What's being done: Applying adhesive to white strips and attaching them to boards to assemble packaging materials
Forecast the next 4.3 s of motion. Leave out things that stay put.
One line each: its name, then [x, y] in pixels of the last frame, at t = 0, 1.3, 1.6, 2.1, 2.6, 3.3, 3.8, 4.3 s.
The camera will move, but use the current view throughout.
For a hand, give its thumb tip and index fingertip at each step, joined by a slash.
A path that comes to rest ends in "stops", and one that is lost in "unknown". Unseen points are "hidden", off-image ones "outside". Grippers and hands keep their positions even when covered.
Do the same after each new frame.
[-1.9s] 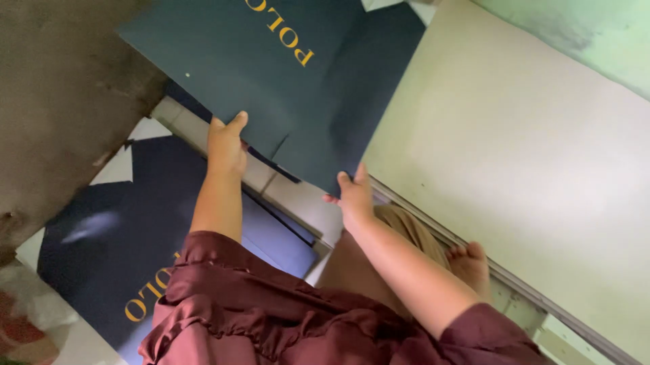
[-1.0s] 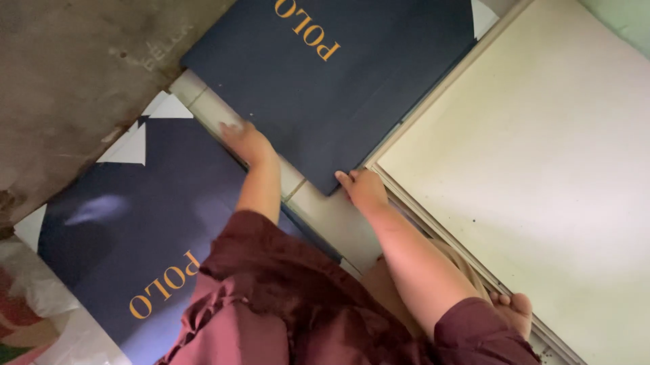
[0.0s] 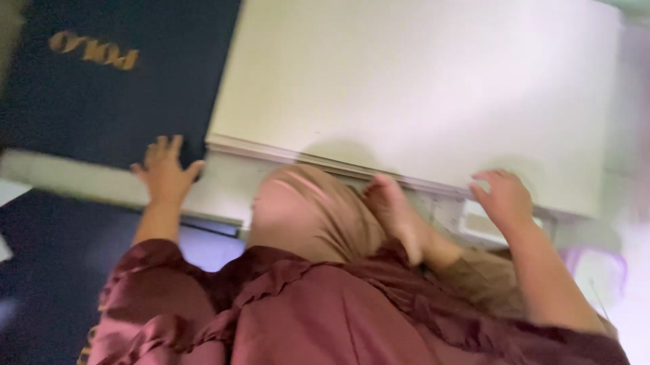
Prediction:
large white punched sheet: [416, 91] [445, 106] [421, 126] [418, 138] [431, 140] [421, 140] [414, 127] [400, 133]
left hand: [201, 165]/[176, 138] [434, 177]/[434, 174] [441, 185]/[432, 191] [445, 213]/[430, 208] [443, 214]/[429, 194] [457, 202]/[460, 203] [455, 202]/[466, 200] [474, 208]/[470, 210]
right hand: [474, 188]/[476, 178] [519, 176]/[518, 181] [480, 215]/[479, 210] [451, 213]/[455, 209] [452, 212]/[454, 208] [477, 207]/[481, 208] [489, 218]/[496, 202] [493, 212]/[495, 204]

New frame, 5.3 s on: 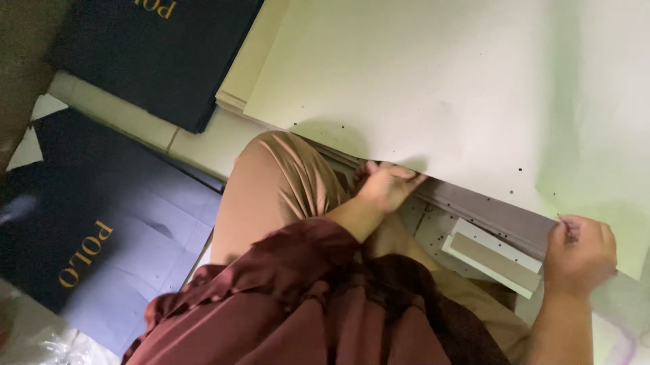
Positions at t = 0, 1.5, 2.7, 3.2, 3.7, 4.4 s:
large white punched sheet: [457, 86] [430, 79] [425, 98] [427, 111] [457, 126] [457, 126]
punched cardboard strip: hidden hidden hidden hidden [541, 256] [483, 255]
punched cardboard strip: [493, 261] [493, 261] [493, 261] [509, 253] [557, 261] [496, 251]
punched cardboard strip: hidden hidden hidden hidden [541, 256] [484, 256]
left hand: [410, 180]/[368, 161] [277, 96]/[279, 97] [282, 98]/[284, 96] [263, 102]/[272, 102] [306, 113]/[301, 92] [463, 278]/[466, 249]
right hand: [572, 217]/[565, 222] [339, 135]/[322, 109] [528, 250]/[533, 232] [511, 263]/[514, 243] [539, 263]/[552, 247] [492, 257]/[497, 238]

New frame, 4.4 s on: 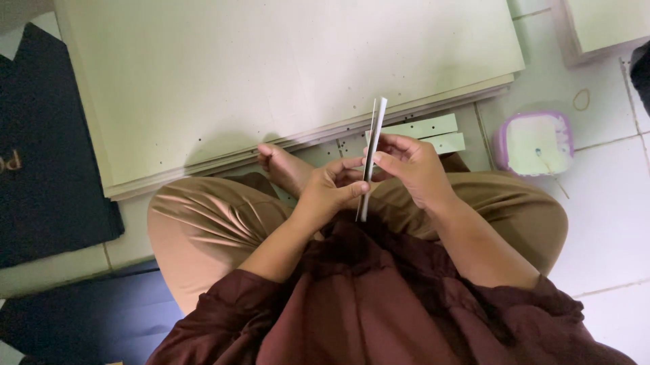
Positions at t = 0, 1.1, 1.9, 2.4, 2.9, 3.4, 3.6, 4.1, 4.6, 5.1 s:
punched cardboard strip: [373, 159] [355, 159] [354, 157] [353, 157] [350, 155] [341, 149] [342, 147] [329, 152] stops
punched cardboard strip: [368, 152] [400, 81] [397, 88] stops
punched cardboard strip: [374, 159] [355, 159] [354, 157] [354, 157] [359, 157] [445, 92] [434, 145] [422, 147] stops
thin blue-tipped glue brush: [552, 173] [552, 173] [552, 173] [552, 173] [552, 173] [552, 173] [552, 173] [552, 165] [584, 179] [586, 179]
left hand: [371, 190]/[364, 163] [359, 183]/[353, 165] [355, 181]/[354, 163] [356, 182]/[354, 163] [350, 176]/[354, 164] [335, 163]/[342, 160] [335, 159]/[344, 159] [324, 159]/[338, 158] [317, 157]/[331, 157] [319, 158]/[332, 157]
right hand: [372, 157]/[373, 138] [372, 117]/[392, 101] [349, 158]/[355, 142] [351, 154]/[357, 141] [360, 151]/[360, 143] [429, 124]/[439, 102] [437, 159]/[436, 134] [561, 161]/[579, 162] [599, 184]/[600, 186] [607, 189]/[612, 191]

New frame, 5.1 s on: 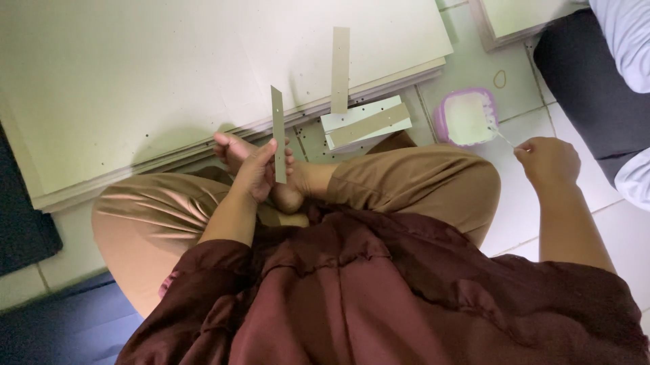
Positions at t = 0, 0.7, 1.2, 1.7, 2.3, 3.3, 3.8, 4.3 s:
punched cardboard strip: [279, 134] [277, 136] [278, 143] [305, 142] [301, 135] [302, 139] stops
thin blue-tipped glue brush: [505, 140] [509, 142] [523, 132] [307, 155] [280, 161] [287, 146] [283, 157] [291, 152]
left hand: [272, 140]/[285, 140] [262, 142]/[281, 148] [277, 168]/[287, 160] [288, 170]/[291, 155] [284, 173]/[285, 152] stops
right hand: [521, 151]/[525, 153] [522, 159]/[526, 161] [533, 152]/[536, 155] [345, 168]/[338, 156] [325, 171]/[319, 164] [326, 163]/[322, 156] [326, 169]/[321, 162] [333, 169]/[326, 162]

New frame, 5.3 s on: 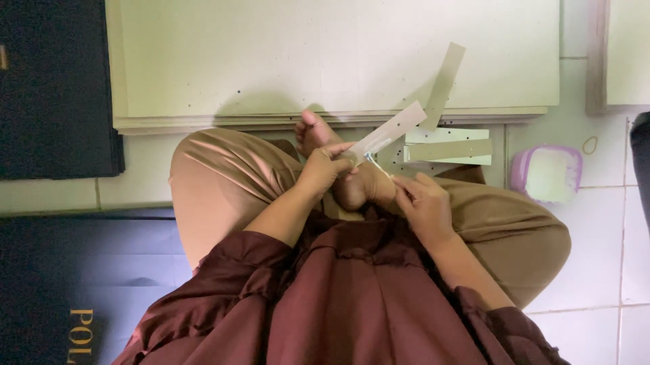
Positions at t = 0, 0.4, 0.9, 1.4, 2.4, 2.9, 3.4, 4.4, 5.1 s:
thin blue-tipped glue brush: [383, 170] [378, 167] [379, 164] [381, 166] [405, 149] [387, 155] [397, 144] [378, 169] [371, 165]
right hand: [398, 187]/[394, 180] [390, 185]/[387, 178] [394, 181]/[392, 175] [399, 182]/[396, 175] [420, 169]/[418, 159] [402, 173]/[400, 163] [405, 169]/[403, 158] [392, 185]/[390, 175] [384, 184]/[382, 173]

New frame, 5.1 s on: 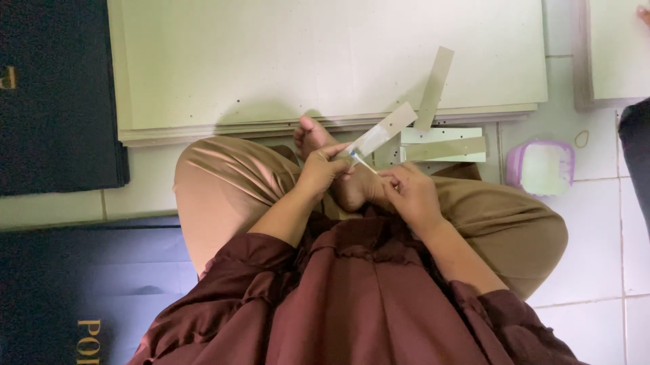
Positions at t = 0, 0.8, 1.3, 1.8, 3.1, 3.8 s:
punched cardboard strip: [377, 135] [363, 81] [373, 73] stops
punched cardboard strip: [435, 87] [435, 87] [435, 87] [457, 83] [402, 106] [404, 109]
thin blue-tipped glue brush: [369, 167] [474, 117] [481, 109] [480, 110] [422, 113] [430, 111]
left hand: [349, 166]/[350, 144] [351, 106]/[344, 91] [405, 118]/[384, 115] [411, 122]/[406, 114] [370, 132]/[371, 119] [372, 131]/[375, 123]
right hand: [381, 185]/[380, 175] [466, 146]/[473, 139] [473, 136]/[475, 131] [476, 138]/[476, 134] [433, 134]/[427, 127] [436, 131]/[434, 125]

